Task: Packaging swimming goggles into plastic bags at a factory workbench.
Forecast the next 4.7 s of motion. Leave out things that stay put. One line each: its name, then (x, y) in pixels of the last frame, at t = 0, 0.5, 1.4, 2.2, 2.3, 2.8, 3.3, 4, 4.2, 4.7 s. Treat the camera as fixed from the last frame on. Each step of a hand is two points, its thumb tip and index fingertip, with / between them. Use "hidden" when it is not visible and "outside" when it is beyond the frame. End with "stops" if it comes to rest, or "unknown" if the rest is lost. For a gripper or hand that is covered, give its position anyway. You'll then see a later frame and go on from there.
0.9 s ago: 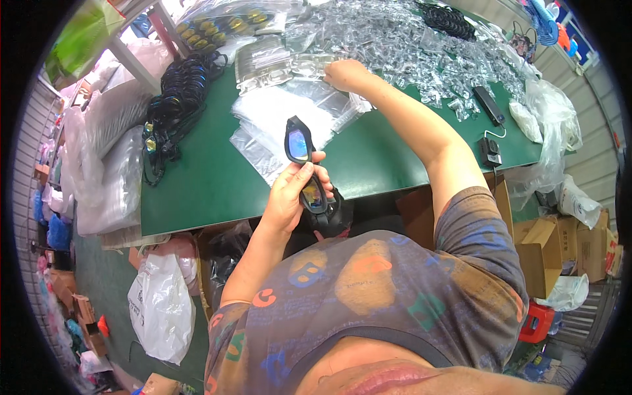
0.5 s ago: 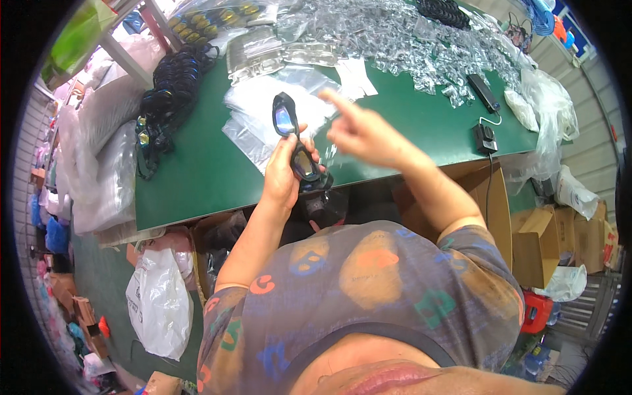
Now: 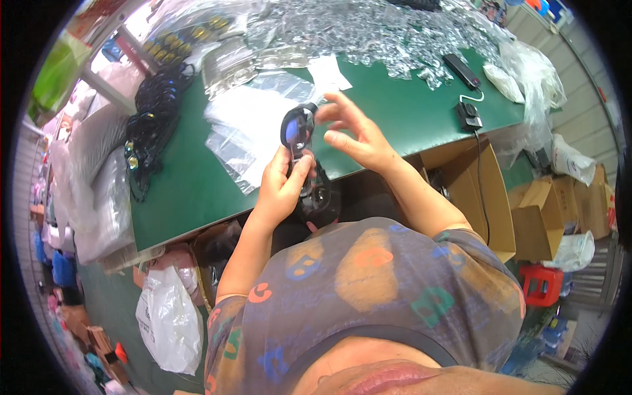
black swimming goggles with mirrored lenses: (299, 153) (311, 167) (306, 157) (307, 158) (307, 159) (308, 168) (304, 164) (266, 155) (274, 150) (276, 146)
clear plastic goggle insert: (301, 156) (311, 169) (308, 159) (308, 159) (308, 160) (313, 179) hidden hidden hidden hidden
white paper card: (325, 74) (325, 74) (325, 74) (355, 140) (358, 139) (309, 142) (303, 157) (263, 142) (273, 141) (279, 145)
white paper card: hidden hidden hidden (353, 142) (355, 142) (342, 134) (342, 134) (342, 134) (342, 134) hidden
left hand: (307, 160)/(307, 139) (319, 172)/(320, 153) (306, 153)/(316, 148) (317, 161)/(318, 144) (317, 163)/(317, 146) (297, 153)/(313, 150) (310, 169)/(313, 149) (275, 157)/(275, 137) (289, 158)/(287, 137) (289, 152)/(290, 139)
right hand: (325, 142)/(324, 97) (379, 107)/(374, 101) (346, 91)/(343, 88) (382, 165)/(379, 159) (382, 160)/(379, 154) (333, 171)/(333, 167) (324, 162)/(314, 159) (354, 99)/(336, 108) (283, 103)/(277, 96) (256, 114)/(256, 101)

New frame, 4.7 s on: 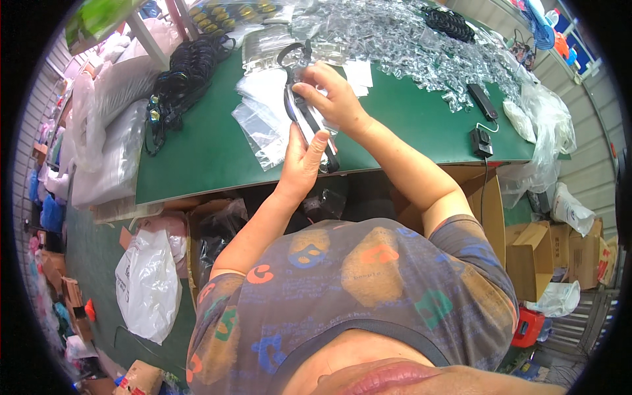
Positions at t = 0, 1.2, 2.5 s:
black swimming goggles with mirrored lenses: (308, 124) (309, 168) (406, 115)
white paper card: (310, 124) (303, 156) hidden
left hand: (320, 131)/(322, 122) (309, 161)/(322, 163) (292, 185)/(277, 150)
right hand: (297, 91)/(299, 80) (335, 156)/(314, 144) (403, 110)/(398, 116)

